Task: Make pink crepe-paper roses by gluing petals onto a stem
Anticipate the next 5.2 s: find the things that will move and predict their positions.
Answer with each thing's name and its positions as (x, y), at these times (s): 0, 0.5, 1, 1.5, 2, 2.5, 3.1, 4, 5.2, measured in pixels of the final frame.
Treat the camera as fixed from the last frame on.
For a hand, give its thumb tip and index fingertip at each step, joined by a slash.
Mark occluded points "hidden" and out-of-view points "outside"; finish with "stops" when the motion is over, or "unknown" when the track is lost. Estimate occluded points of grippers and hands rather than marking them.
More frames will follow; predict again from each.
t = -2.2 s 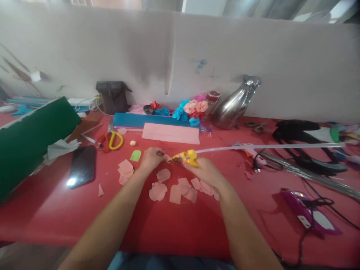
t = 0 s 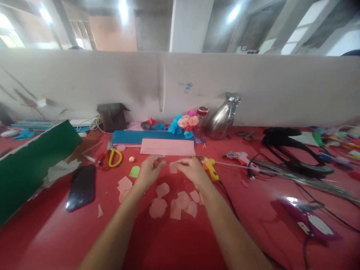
thin pink stem with rosebud: (162, 157) (172, 167) (170, 164) (169, 164) (170, 165) (171, 166) (171, 166) (170, 165) (170, 169)
pink crepe-paper petal: (173, 167) (179, 160) (177, 161) (177, 162) (177, 164) (178, 165) (179, 165) (177, 165) (177, 168)
left hand: (164, 162)/(165, 157) (177, 169)/(174, 160) (174, 166)/(171, 164) (172, 165)/(171, 165) (173, 165)/(172, 167) (174, 166)/(172, 166) (173, 166)/(174, 164) (172, 166)/(172, 165) (173, 166)/(172, 169)
right hand: (175, 164)/(172, 165) (184, 158)/(182, 159) (182, 159)/(179, 160) (181, 161)/(179, 162) (180, 162)/(177, 162) (181, 162)/(178, 165) (182, 160)/(177, 166) (180, 160)/(175, 162) (179, 164)/(177, 165)

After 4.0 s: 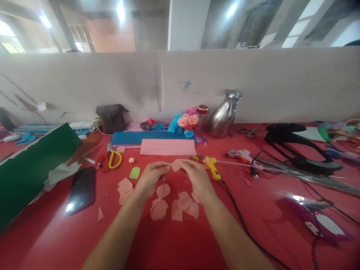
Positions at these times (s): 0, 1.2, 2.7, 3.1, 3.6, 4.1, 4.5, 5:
left hand: (172, 166)/(172, 166) (172, 166)/(172, 170) (172, 170)/(173, 173) (171, 170)/(172, 172) (172, 169)/(174, 172) stops
right hand: (179, 160)/(174, 163) (178, 164)/(177, 165) (178, 169)/(177, 170) stops

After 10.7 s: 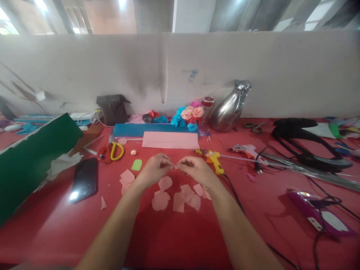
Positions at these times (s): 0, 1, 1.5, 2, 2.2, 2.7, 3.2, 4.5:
thin pink stem with rosebud: (174, 167) (175, 166) (174, 166) (174, 166) (174, 166) (175, 150) (172, 153) (170, 156)
pink crepe-paper petal: (176, 167) (176, 167) (175, 167) (176, 167) (176, 167) (174, 157) (171, 160) (171, 162)
left hand: (173, 167)/(175, 170) (174, 167)/(175, 169) (173, 167)/(174, 169) (172, 167)/(175, 167) (173, 166)/(175, 169) (174, 155)/(175, 153) (171, 156)/(170, 154) (174, 162)/(171, 164)
right hand: (178, 165)/(178, 166) (178, 164)/(177, 169) (178, 166)/(177, 168) (178, 166)/(178, 168) (178, 165)/(178, 167) (170, 162)/(168, 163) (172, 164)/(170, 167) (170, 170)/(166, 171)

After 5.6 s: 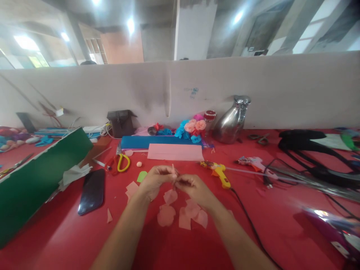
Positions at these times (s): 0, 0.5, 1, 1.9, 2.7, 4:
pink crepe-paper petal: (175, 176) (175, 177) (175, 178) (176, 177) (176, 174) (169, 170)
left hand: (178, 177)/(175, 176) (178, 178)/(174, 178) (177, 178)/(174, 178) (178, 177)/(177, 175) (178, 174)/(177, 172) (172, 169)/(169, 169)
right hand: (175, 184)/(173, 188) (174, 184)/(173, 188) (174, 184)/(172, 187) (174, 182)/(172, 184) (175, 179)/(170, 177) (194, 207)/(188, 204)

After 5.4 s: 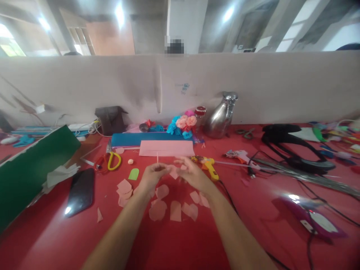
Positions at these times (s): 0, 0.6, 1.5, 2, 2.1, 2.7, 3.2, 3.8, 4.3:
thin pink stem with rosebud: (157, 159) (162, 163) (177, 184) (169, 172) (169, 170) (172, 171) (175, 173) (164, 163) (165, 164)
pink crepe-paper petal: (174, 173) (175, 180) (175, 205) (175, 210) stops
small pink crepe-paper petal: hidden (206, 201) (206, 201) (202, 199) (202, 197) (196, 189) (200, 189) (178, 171) (179, 175)
left hand: (173, 168)/(170, 168) (173, 176)/(169, 171) (171, 199)/(175, 195) (173, 184)/(173, 185) (172, 182)/(173, 183) (173, 183)/(175, 183) (177, 183)/(179, 183) (179, 172)/(180, 174) (180, 173)/(178, 177)
right hand: (177, 167)/(176, 167) (180, 171)/(178, 165) (202, 189)/(199, 190) (206, 202)/(202, 200) (203, 199)/(200, 199) (199, 189)/(197, 190) (203, 187)/(202, 187) (182, 172)/(182, 173) (184, 172)/(183, 174)

